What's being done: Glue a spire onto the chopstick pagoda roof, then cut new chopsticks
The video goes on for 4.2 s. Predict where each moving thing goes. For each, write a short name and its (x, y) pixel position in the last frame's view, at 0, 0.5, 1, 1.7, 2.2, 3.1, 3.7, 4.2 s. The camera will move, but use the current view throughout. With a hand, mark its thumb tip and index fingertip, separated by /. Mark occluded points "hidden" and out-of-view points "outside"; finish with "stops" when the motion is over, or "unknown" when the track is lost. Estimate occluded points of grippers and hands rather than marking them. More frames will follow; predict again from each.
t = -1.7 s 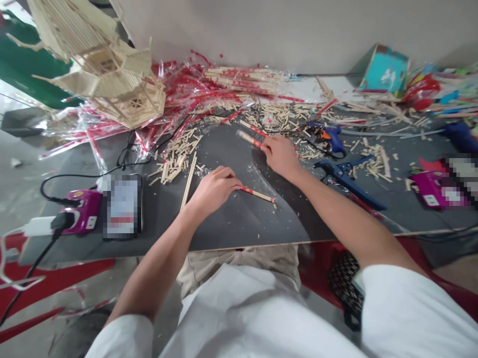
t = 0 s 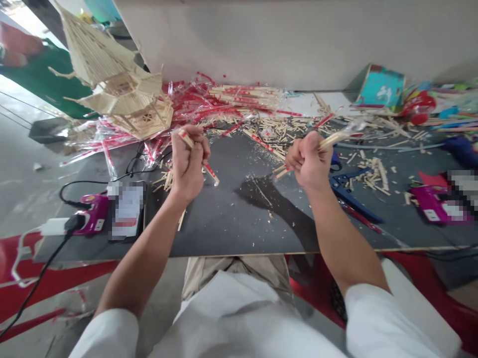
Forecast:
bundle of wooden chopsticks: (317, 149) (291, 145) (269, 145) (260, 159) (256, 164) (245, 169) (250, 161) (253, 158)
red-wrapped chopstick pair: (200, 159) (206, 147) (209, 146) hidden hidden hidden hidden hidden
red and clear plastic wrappers: hidden hidden hidden (245, 173) (241, 175) (233, 171) (229, 163) (227, 160)
left hand: (203, 143)/(202, 139) (227, 150)/(206, 163) (225, 153)/(214, 165) (247, 178)/(243, 183) (246, 179)/(240, 175) (224, 175)/(223, 173) (213, 169)/(214, 169) (209, 166)/(212, 164)
right hand: (308, 136)/(305, 158) (280, 139)/(285, 160) (257, 151)/(266, 165) (256, 155)/(240, 156) (267, 149)/(264, 157) (260, 158)/(266, 165) (277, 148)/(283, 156) (281, 146)/(287, 153)

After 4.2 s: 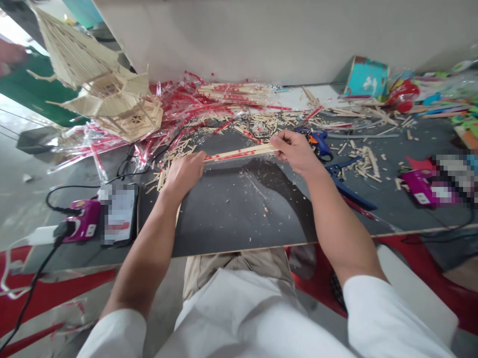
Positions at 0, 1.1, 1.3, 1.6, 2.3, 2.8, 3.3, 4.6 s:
bundle of wooden chopsticks: (245, 152) (252, 142) (251, 143) (250, 146) (252, 149) (252, 141) (265, 131) (233, 176)
red and clear plastic wrappers: (220, 157) (211, 147) (211, 147) (212, 150) (216, 152) (204, 144) (177, 134) (167, 86)
left hand: (201, 164)/(204, 162) (191, 155)/(194, 147) (206, 156)/(197, 138) (206, 154)/(207, 144) (196, 160)/(206, 154) (189, 150)/(196, 155) (152, 135)/(156, 142) (188, 114)/(170, 98)
right hand: (271, 138)/(278, 146) (285, 130)/(292, 140) (285, 129)/(291, 140) (285, 131)/(289, 140) (282, 133)/(286, 140) (284, 129)/(290, 139) (296, 121)/(301, 133) (253, 154)/(259, 161)

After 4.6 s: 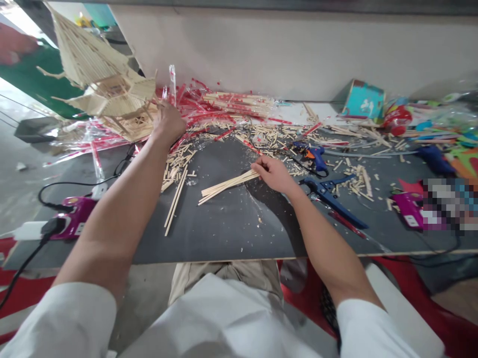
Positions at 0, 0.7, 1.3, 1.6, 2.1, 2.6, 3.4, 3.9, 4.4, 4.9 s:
bundle of wooden chopsticks: (230, 184) (227, 183) (232, 182) (237, 178) (222, 156) (201, 148) (219, 151) (217, 152) (230, 160) (235, 155)
red and clear plastic wrappers: (173, 92) (168, 102) (167, 110) (167, 110) (167, 110) (167, 110) hidden hidden hidden hidden
left hand: (191, 119)/(174, 103) (197, 126)/(187, 112) (241, 170)/(236, 167) (236, 183)/(231, 185) (226, 159)/(228, 167) (209, 148)/(214, 153) (225, 166)/(231, 167) (229, 170)/(228, 175) (237, 180)/(237, 192) (236, 178)/(233, 180)
right hand: (251, 165)/(257, 171) (252, 165)/(255, 170) (251, 164)/(255, 169) (251, 163)/(254, 167) (242, 176)/(241, 169) (255, 160)/(257, 159) (207, 154)/(214, 147) (208, 155)/(211, 157) (198, 160)/(223, 169) (209, 142)/(232, 163)

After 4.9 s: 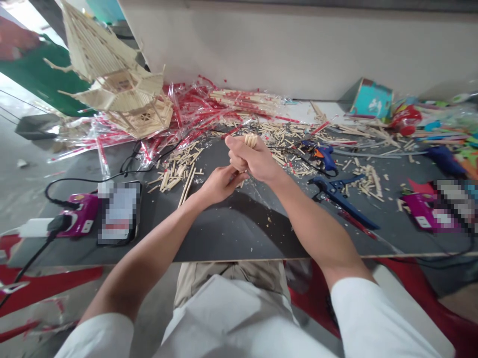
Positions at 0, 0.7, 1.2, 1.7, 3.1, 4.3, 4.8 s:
bundle of wooden chopsticks: (248, 151) (240, 154) (237, 152) (237, 147) (233, 148) (244, 149) (237, 154)
left hand: (247, 175)/(242, 178) (243, 171)/(242, 175) (241, 165)/(239, 169) (241, 166)/(241, 164) (243, 165)/(240, 166) (245, 166)/(245, 166) (241, 169)/(241, 174)
right hand: (228, 135)/(246, 159) (233, 148)/(238, 148) (232, 146)/(240, 147) (231, 142)/(242, 142) (226, 150)/(240, 150) (236, 136)/(250, 142) (247, 144)/(251, 147)

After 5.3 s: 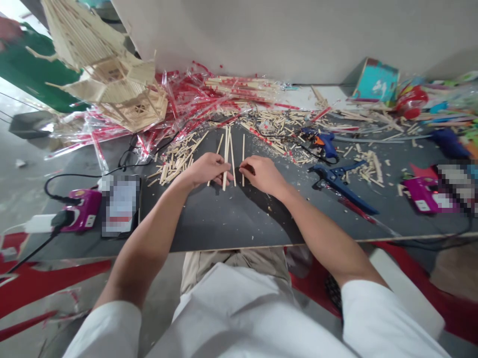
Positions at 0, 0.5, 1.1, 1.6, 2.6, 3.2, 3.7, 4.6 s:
bundle of wooden chopsticks: (228, 157) (226, 163) (235, 165) (236, 169) stops
bare wooden chopstick pair: (188, 172) (188, 172) (188, 172) (188, 172) (188, 172) (201, 167) (219, 172) (218, 172)
left hand: (238, 166)/(227, 170) (237, 175)/(223, 179) (238, 173)/(224, 179) (241, 179)/(236, 185) (197, 215)/(197, 200) (217, 206)/(212, 181) (215, 162)/(214, 152) (219, 116)/(210, 117)

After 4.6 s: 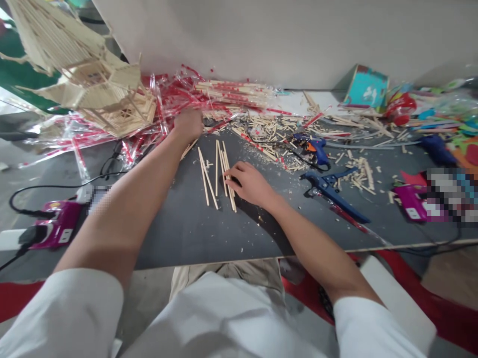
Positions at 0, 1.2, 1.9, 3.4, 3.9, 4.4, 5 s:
clear plastic ruler: hidden (189, 61) (183, 75) (224, 126) (223, 140) (223, 128) (236, 134)
left hand: (209, 121)/(200, 121) (204, 57)/(198, 63) (186, 66)/(171, 61) (243, 136)/(234, 119) (232, 123)/(222, 122) (239, 132)/(233, 131) (239, 135)/(235, 142)
right hand: (228, 181)/(225, 177) (228, 180)/(225, 178) (228, 181)/(226, 179) (236, 164)/(238, 167) (239, 163)/(240, 167) (234, 168)/(236, 170) (233, 162)/(239, 166)

